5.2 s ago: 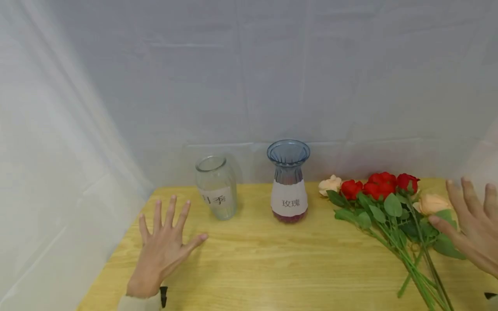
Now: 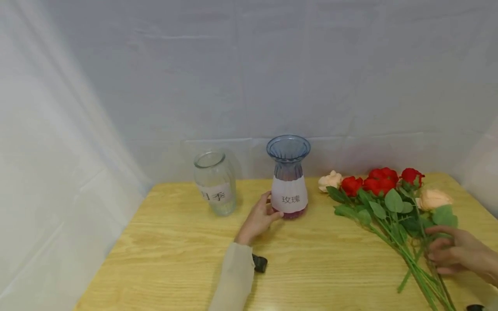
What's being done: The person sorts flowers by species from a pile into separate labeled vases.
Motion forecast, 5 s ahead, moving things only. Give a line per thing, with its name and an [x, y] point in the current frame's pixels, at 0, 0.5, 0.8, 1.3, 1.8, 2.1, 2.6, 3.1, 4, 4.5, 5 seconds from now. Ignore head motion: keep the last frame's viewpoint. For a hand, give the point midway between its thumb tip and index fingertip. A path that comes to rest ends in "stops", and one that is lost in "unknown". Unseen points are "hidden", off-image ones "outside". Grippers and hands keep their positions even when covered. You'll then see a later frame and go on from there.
red rosebud with dark stem: [419, 216] [424, 207] [432, 198] [436, 189] [432, 180] [429, 173] [426, 161] [419, 157] [408, 147] [400, 142] [390, 135]
right hand: [413, 240] [418, 222] [421, 211] [418, 199] unknown

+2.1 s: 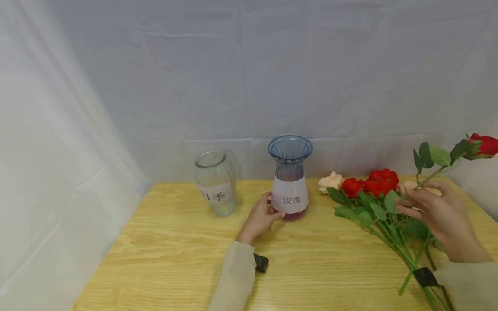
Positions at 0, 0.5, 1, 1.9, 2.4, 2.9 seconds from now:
red rosebud with dark stem: [432, 175] [430, 164] [422, 159] [412, 149] [404, 144] [394, 137]
right hand: [402, 185] [394, 173] [383, 166] [375, 149] [367, 144] [360, 140]

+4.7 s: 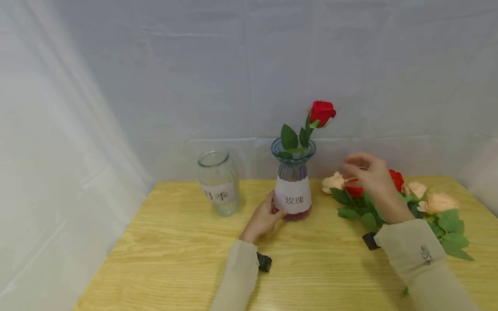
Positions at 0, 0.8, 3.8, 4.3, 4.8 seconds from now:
open red rose with straight stem: [373, 213] [373, 213] hidden [387, 222] [386, 219]

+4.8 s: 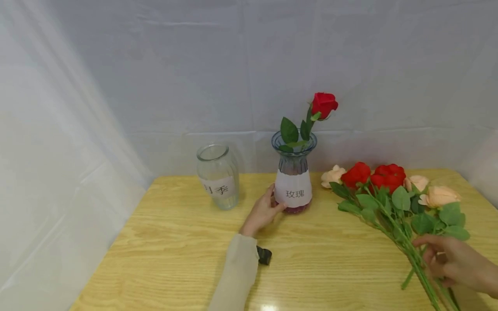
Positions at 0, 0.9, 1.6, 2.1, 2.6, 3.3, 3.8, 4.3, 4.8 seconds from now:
open red rose with straight stem: [387, 213] [406, 196] [409, 191] [412, 185] [421, 179] [429, 165] [428, 150] [426, 143] [424, 131]
right hand: [408, 252] [401, 229] [392, 212] [393, 202] [396, 193] [395, 179] [388, 164] [381, 154] [376, 143]

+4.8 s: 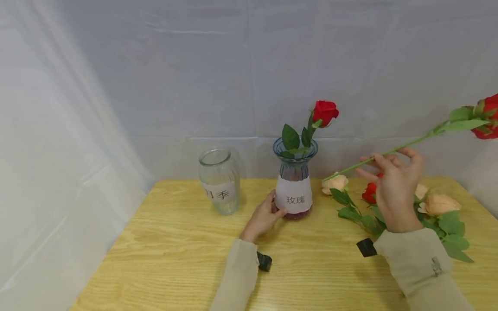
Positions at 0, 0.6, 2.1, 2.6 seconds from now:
open red rose with straight stem: [423, 139] [415, 131] [393, 123] [366, 116]
right hand: [376, 150] [371, 140] [340, 134] [325, 136]

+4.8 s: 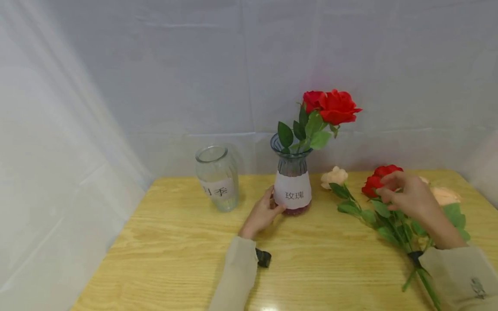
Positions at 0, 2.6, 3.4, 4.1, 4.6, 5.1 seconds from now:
open red rose with branching leaves: [402, 215] [402, 215] [401, 212] [409, 205] [412, 196] [424, 180]
right hand: [366, 186] [401, 240] [401, 245] [409, 240] [407, 229] [406, 217]

